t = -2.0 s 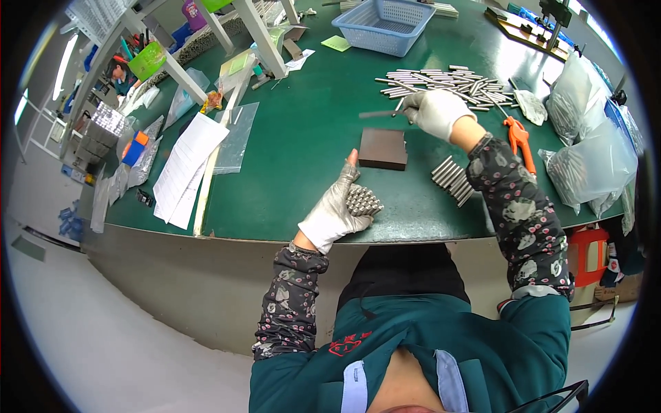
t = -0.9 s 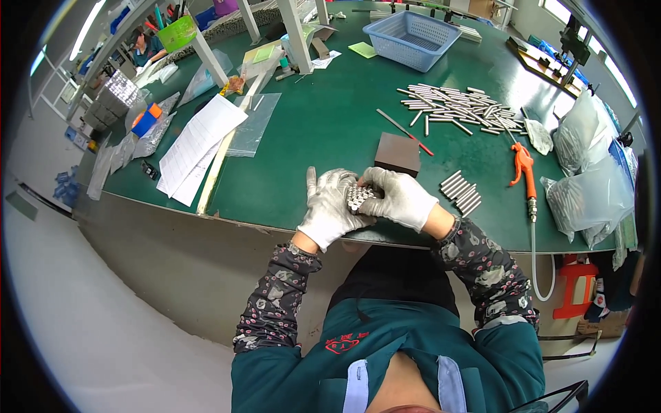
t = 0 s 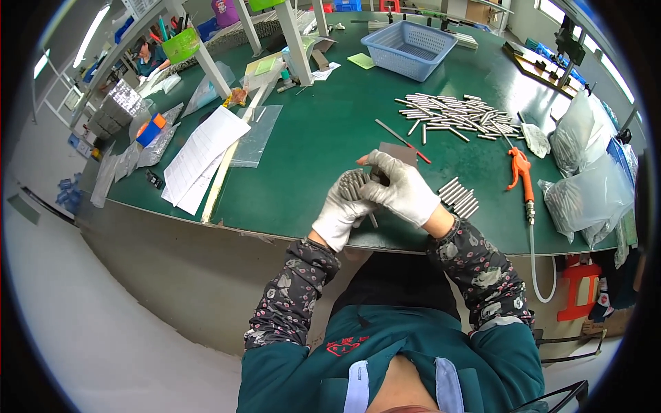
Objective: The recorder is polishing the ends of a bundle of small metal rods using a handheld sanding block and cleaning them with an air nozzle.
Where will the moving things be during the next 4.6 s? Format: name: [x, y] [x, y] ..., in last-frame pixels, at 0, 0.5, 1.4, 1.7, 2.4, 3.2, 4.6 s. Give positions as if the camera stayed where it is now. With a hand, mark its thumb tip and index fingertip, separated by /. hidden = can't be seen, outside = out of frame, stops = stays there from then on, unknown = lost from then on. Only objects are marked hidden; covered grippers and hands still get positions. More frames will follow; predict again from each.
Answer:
bundle of small metal rods: [354, 186] [353, 182] [347, 176] [344, 176] [338, 181] [345, 182] [357, 191]
brown sanding block: [399, 154] [399, 154] [399, 154] [399, 154] [399, 154] [399, 154] [388, 162]
single small metal rod: [373, 220] [383, 211] hidden hidden hidden hidden hidden
left hand: [380, 204]/[371, 184] [366, 189]/[363, 177] [353, 182]/[355, 170] [353, 180]/[353, 169] [355, 199]/[358, 167] [362, 195]/[363, 169] [369, 210]/[361, 176]
right hand: [362, 198]/[363, 169] [381, 218]/[387, 198] [366, 174]/[367, 170] [365, 180]/[363, 174] [351, 208]/[329, 165] [353, 213]/[336, 165] [390, 181]/[387, 149]

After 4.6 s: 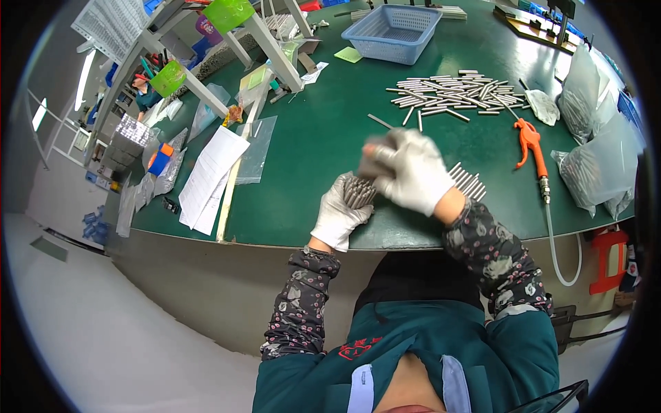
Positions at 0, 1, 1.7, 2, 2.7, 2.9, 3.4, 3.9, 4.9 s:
bundle of small metal rods: [358, 192] [346, 196] [357, 211] [357, 212] [364, 216] [363, 217] [362, 216] [363, 218] [351, 202]
brown sanding block: [378, 160] [416, 147] stops
orange air blow gun: [530, 141] [530, 141] [512, 231] [490, 300] [469, 256] [467, 254] [465, 254] [460, 247] [531, 144]
left hand: [372, 209]/[360, 176] [362, 208]/[344, 175] [365, 224]/[356, 189] [365, 219]/[359, 190] [367, 218]/[366, 195] [367, 219]/[365, 194] [366, 219]/[365, 194] [366, 220]/[363, 192] [365, 219]/[350, 182]
right hand: [386, 179]/[378, 146] [475, 129]/[483, 115] [510, 272]/[497, 243] [479, 328]/[461, 304] [466, 280]/[473, 266] [463, 279]/[470, 267] [459, 281]/[465, 268] [456, 275]/[460, 263] [535, 163]/[534, 145]

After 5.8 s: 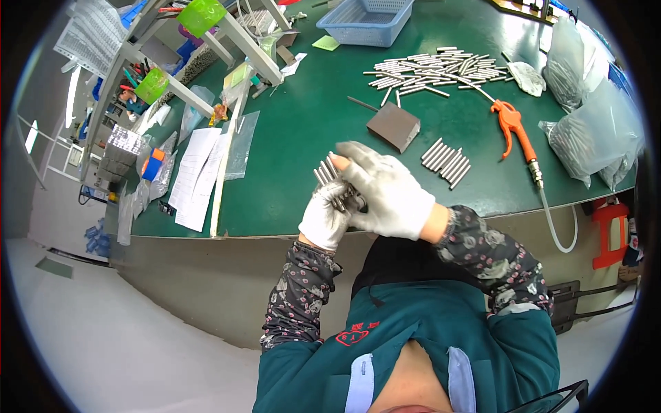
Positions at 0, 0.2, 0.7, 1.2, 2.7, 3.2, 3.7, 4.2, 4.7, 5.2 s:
brown sanding block: [393, 126] [393, 126] [393, 126] [393, 126] [386, 125] [365, 170] [361, 173] [358, 169] [367, 140] [372, 139]
left hand: [341, 185]/[343, 166] [343, 197]/[346, 172] [352, 193]/[351, 173] [348, 185]/[330, 162] [358, 189]/[341, 163] [359, 190]/[340, 161] [362, 192]/[344, 163] [361, 190]/[343, 160] [357, 189]/[340, 166] [356, 190]/[339, 166]
right hand: [358, 210]/[340, 158] [344, 216]/[323, 171] [346, 215]/[324, 160] [349, 190]/[342, 160] [374, 150]/[386, 107] [382, 179]/[370, 151] [377, 183]/[366, 158] [372, 176]/[365, 149] [366, 156]/[363, 144] [351, 178]/[350, 169]

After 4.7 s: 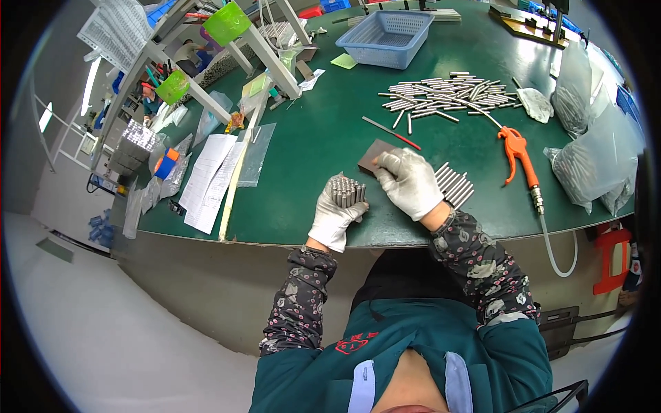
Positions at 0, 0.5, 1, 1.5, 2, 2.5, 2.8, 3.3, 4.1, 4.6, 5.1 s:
right hand: [379, 174]/[376, 163] [362, 194]/[362, 185] [363, 201]/[365, 190] [363, 204]/[366, 194] [363, 200]/[360, 192] [366, 199]/[363, 191] [369, 197]/[368, 192] [372, 189]/[366, 189] [360, 188]/[362, 192] [368, 184]/[363, 183] [365, 185]/[362, 185]

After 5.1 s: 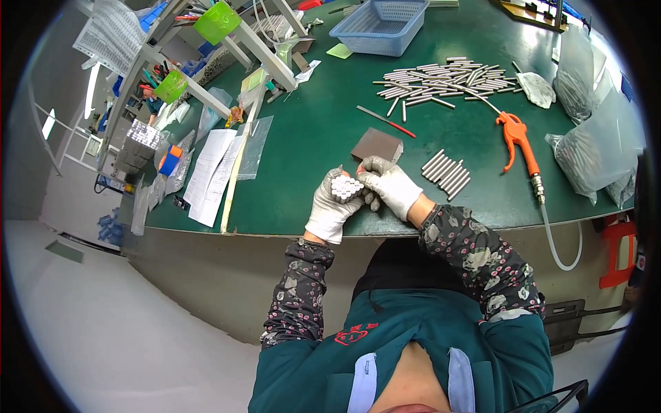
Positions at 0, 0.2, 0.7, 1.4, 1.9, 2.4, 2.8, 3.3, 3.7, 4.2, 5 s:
right hand: [358, 176]/[355, 176] [358, 173]/[356, 174] [346, 195]/[354, 178] [351, 191]/[354, 173] [353, 188]/[355, 170] [364, 184]/[366, 179] [366, 187]/[371, 179] [370, 188]/[378, 177] [369, 187]/[382, 184] [371, 185]/[374, 179] [362, 180]/[360, 174]

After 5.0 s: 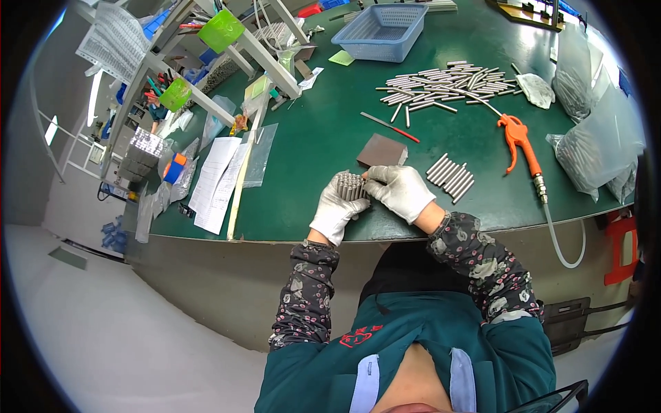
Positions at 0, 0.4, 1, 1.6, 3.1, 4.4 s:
bundle of small metal rods: [351, 187] [350, 187] [356, 198] [357, 201] [355, 190] [354, 189]
right hand: [368, 185]/[366, 179] [367, 185]/[365, 179] [372, 199]/[369, 189] [371, 201]/[368, 191] [372, 194]/[366, 184] [372, 193]/[367, 182]

